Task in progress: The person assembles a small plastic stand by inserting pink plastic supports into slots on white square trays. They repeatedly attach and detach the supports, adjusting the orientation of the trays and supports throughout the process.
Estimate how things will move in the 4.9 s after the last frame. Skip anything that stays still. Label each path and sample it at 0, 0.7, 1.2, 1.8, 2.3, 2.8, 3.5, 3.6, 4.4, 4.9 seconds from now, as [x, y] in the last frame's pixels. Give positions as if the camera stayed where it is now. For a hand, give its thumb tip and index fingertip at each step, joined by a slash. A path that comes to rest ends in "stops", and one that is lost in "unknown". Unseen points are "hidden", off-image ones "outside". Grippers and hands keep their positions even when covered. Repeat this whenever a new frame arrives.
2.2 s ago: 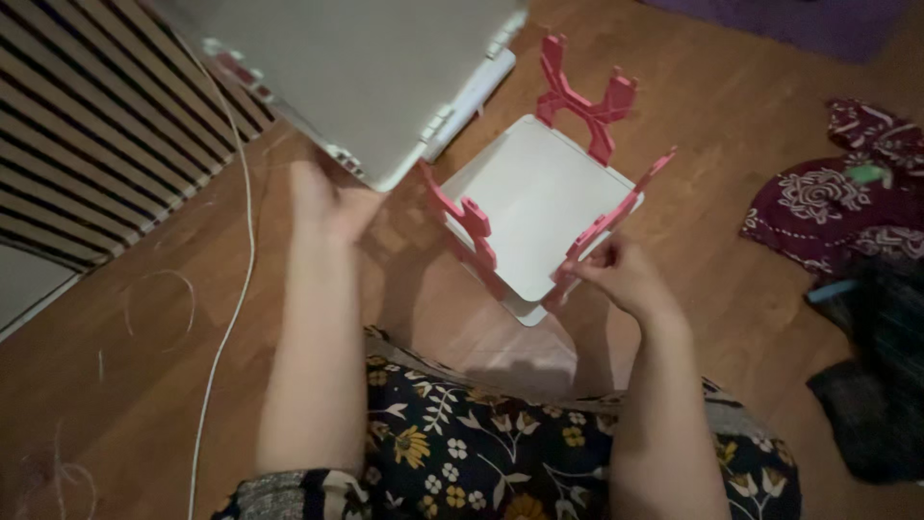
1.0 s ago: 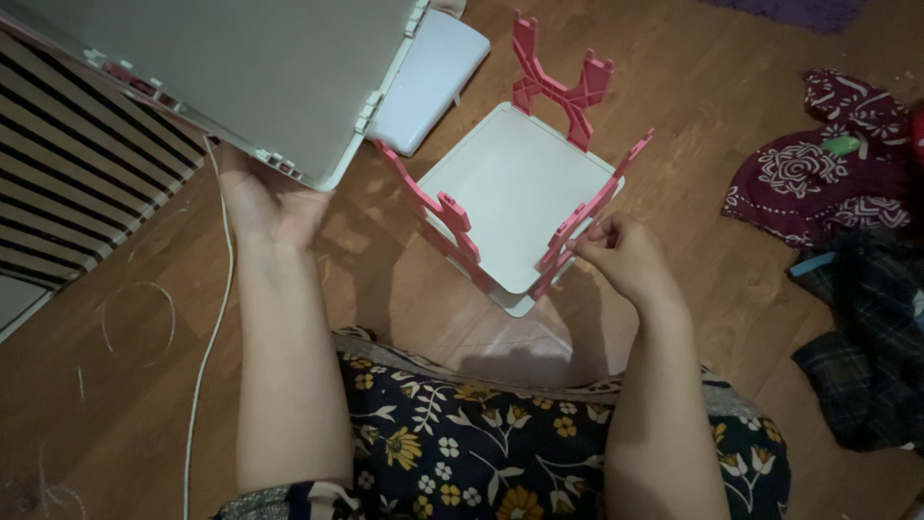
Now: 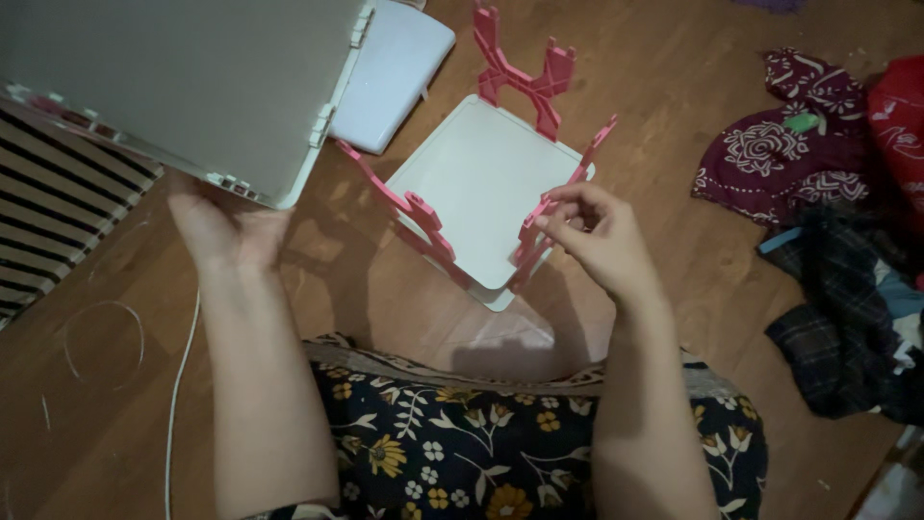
two-tray stand section with protruding pink supports: [488, 195] [488, 194] [468, 197] [427, 211] [463, 201] [491, 185] [498, 206] [497, 207] [533, 180] [518, 156]
boxy two-tray stand section: [180, 87] [170, 91] [148, 167] [169, 177] [224, 202] [264, 213] [282, 220] stops
pink X-shaped support: [520, 75] [524, 74] [496, 69] [438, 89] [486, 78] [507, 58] [488, 74] [483, 76] hidden hidden
left hand: [175, 133]/[215, 96] [175, 149]/[205, 115] [223, 227]/[238, 201] [297, 259]/[291, 251] [324, 239]/[311, 254] [367, 260]/[346, 269] [430, 243]/[424, 245] [455, 248]/[450, 248] [478, 270]/[484, 276] [467, 258]/[473, 264]
right hand: [539, 221]/[543, 202] [545, 203]/[550, 194] [589, 189]/[591, 181] [446, 249]/[478, 202] [496, 234]/[497, 221] [532, 219]/[529, 216] [572, 206]/[565, 210] [575, 195]/[572, 195] [633, 182]/[632, 167] [558, 227]/[563, 205]

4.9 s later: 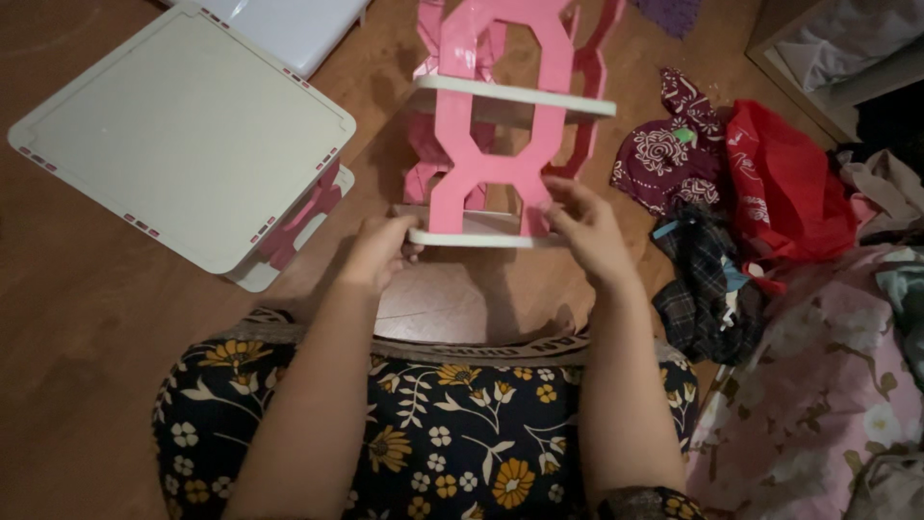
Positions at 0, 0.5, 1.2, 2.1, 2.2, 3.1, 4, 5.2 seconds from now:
two-tray stand section with protruding pink supports: [505, 123] [516, 116] [527, 140] [536, 179] [539, 182] [520, 161] [494, 198] [488, 238]
pink X-shaped support: hidden hidden [431, 146] [412, 160] [417, 171] [466, 172] [434, 203] [431, 254]
pink X-shaped support: hidden hidden [455, 9] [435, 31] [448, 58] [631, 136] [586, 197] [592, 236]
left hand: [414, 223]/[419, 229] [423, 205]/[429, 219] [418, 199]/[398, 192] [420, 193]/[388, 162] [421, 205]/[406, 170] [469, 242]/[470, 187] [458, 262]/[467, 257] [461, 225]/[477, 178]
right hand: [544, 204]/[543, 182] [546, 201]/[557, 176] [634, 208]/[617, 205] [622, 206]/[597, 205] [611, 201]/[588, 199] [551, 257]/[602, 193] [519, 295]/[523, 247] [508, 241]/[500, 183]

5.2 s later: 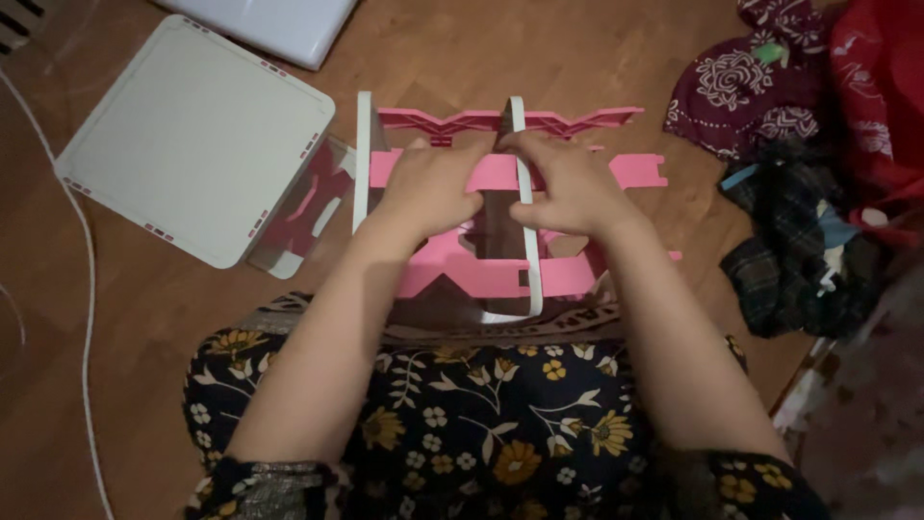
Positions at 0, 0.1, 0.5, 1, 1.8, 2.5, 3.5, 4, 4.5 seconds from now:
two-tray stand section with protruding pink supports: [498, 209] [495, 207] [491, 202] [495, 213] [509, 211] [533, 239] [526, 139] [536, 178] [524, 167]
pink X-shaped support: [445, 231] [440, 229] [408, 231] [398, 228] [393, 224] [487, 286] [485, 142] [486, 175] [507, 178]
pink X-shaped support: [614, 195] [613, 193] [633, 195] [642, 199] [660, 194] [662, 224] [628, 76] [634, 131] [631, 97]
left hand: [472, 198]/[485, 146] [467, 198]/[480, 148] [439, 187]/[440, 142] [424, 183]/[418, 137] [419, 181]/[407, 138] [532, 255]/[524, 198] [448, 232]/[411, 151] [453, 275]/[429, 200] [427, 238]/[396, 182]
right hand: [518, 211]/[508, 148] [522, 207]/[513, 148] [541, 198]/[533, 129] [547, 193]/[558, 112] [572, 175]/[583, 110] [425, 161]/[418, 134] [437, 233]/[446, 204] [454, 262]/[455, 231] [471, 260]/[481, 247]

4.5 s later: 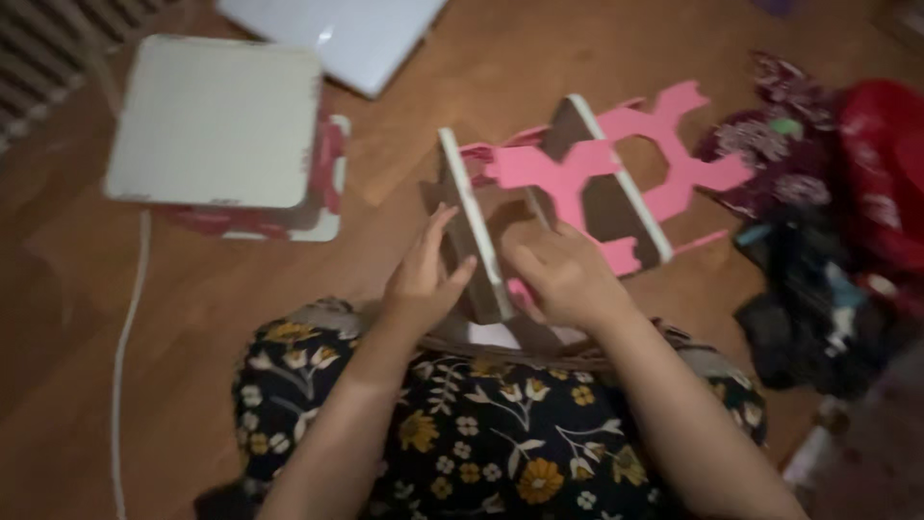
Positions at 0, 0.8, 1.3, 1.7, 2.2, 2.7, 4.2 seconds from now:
two-tray stand section with protruding pink supports: [570, 202] [617, 209] [585, 204] [577, 204] [582, 198] [633, 155] [633, 155]
boxy two-tray stand section: [224, 133] [224, 133] [224, 133] [224, 133] [224, 133] [237, 135] [335, 121]
pink X-shaped support: [556, 209] [427, 172] [395, 221] [401, 242] [409, 254] [422, 268] [422, 268]
pink X-shaped support: [676, 149] [717, 156] [681, 144] [673, 149] [688, 134] [699, 87] [583, 163]
left hand: [473, 259]/[451, 205] [365, 203]/[351, 176] [359, 236]/[346, 222] [365, 242]/[363, 234] [366, 235]/[363, 236] [275, 193]/[229, 204] [223, 229]/[229, 222]
right hand: [515, 281]/[526, 270] [516, 280]/[520, 225] [688, 184]/[701, 170] [667, 198]/[658, 203] [671, 187]/[677, 177] [685, 189]/[708, 171] [480, 185]/[454, 192]

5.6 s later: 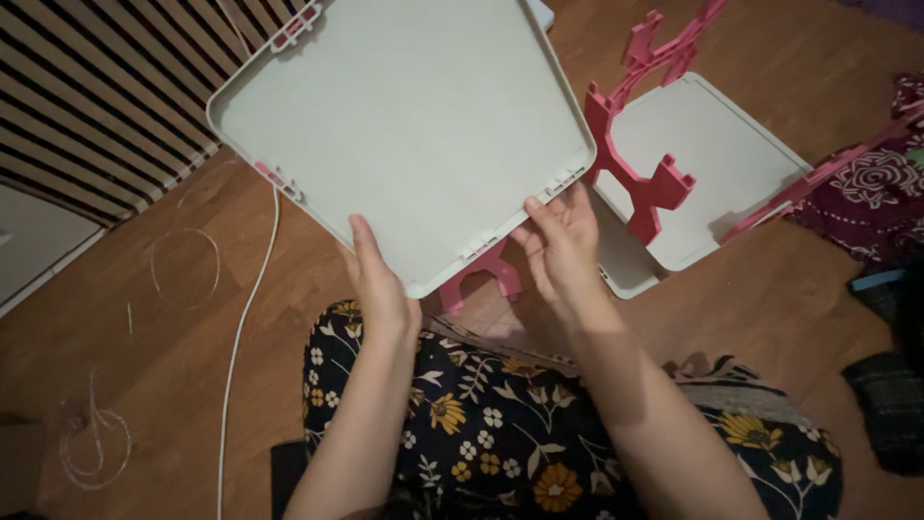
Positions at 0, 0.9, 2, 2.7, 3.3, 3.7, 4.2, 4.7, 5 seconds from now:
boxy two-tray stand section: [404, 130] [431, 139] [643, 33] [894, 40] [840, 28] [784, 29] [377, 117] [351, 168] [349, 177]
left hand: [352, 221]/[346, 205] [381, 221]/[360, 202] [585, 157]/[600, 153] [573, 106]/[574, 92] [630, 128]/[619, 102] [586, 99]/[600, 89] [421, 183]/[410, 174] [422, 228]/[409, 246] [414, 235]/[407, 252]
right hand: [530, 200]/[548, 162] [540, 210]/[561, 166] [881, 151]/[833, 99] [848, 181]/[872, 154] [827, 193]/[832, 158] [836, 151]/[844, 119] [572, 213]/[576, 194] [630, 243]/[637, 238] [671, 226]/[705, 222]

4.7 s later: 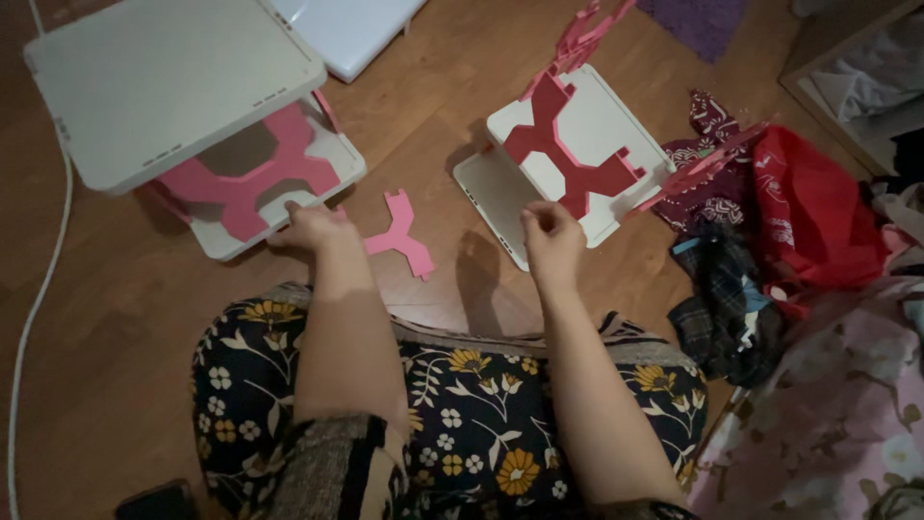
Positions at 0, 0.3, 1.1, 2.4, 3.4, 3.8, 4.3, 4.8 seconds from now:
two-tray stand section with protruding pink supports: [575, 162] [575, 162] [560, 171] [567, 179] [585, 178] [577, 173] [567, 180] [561, 178]
boxy two-tray stand section: [195, 116] [199, 128] [215, 108] stops
pink X-shaped support: [567, 156] [567, 156] [541, 171] [571, 186] [618, 210] [624, 216] [691, 324] [532, 279]
left hand: [294, 200]/[272, 222] [286, 209]/[273, 230] [517, 217]/[509, 212] [500, 193]/[487, 180] [524, 220]/[525, 217] [531, 231]/[534, 216] [514, 208]/[510, 200] [519, 254]/[512, 252]
right hand: [527, 215]/[531, 212] [565, 200]/[591, 198] [546, 193]/[545, 214] [570, 205]/[568, 215] [543, 205]/[567, 206] [566, 216]/[565, 208] [665, 256]/[636, 262] [490, 265]/[483, 275]

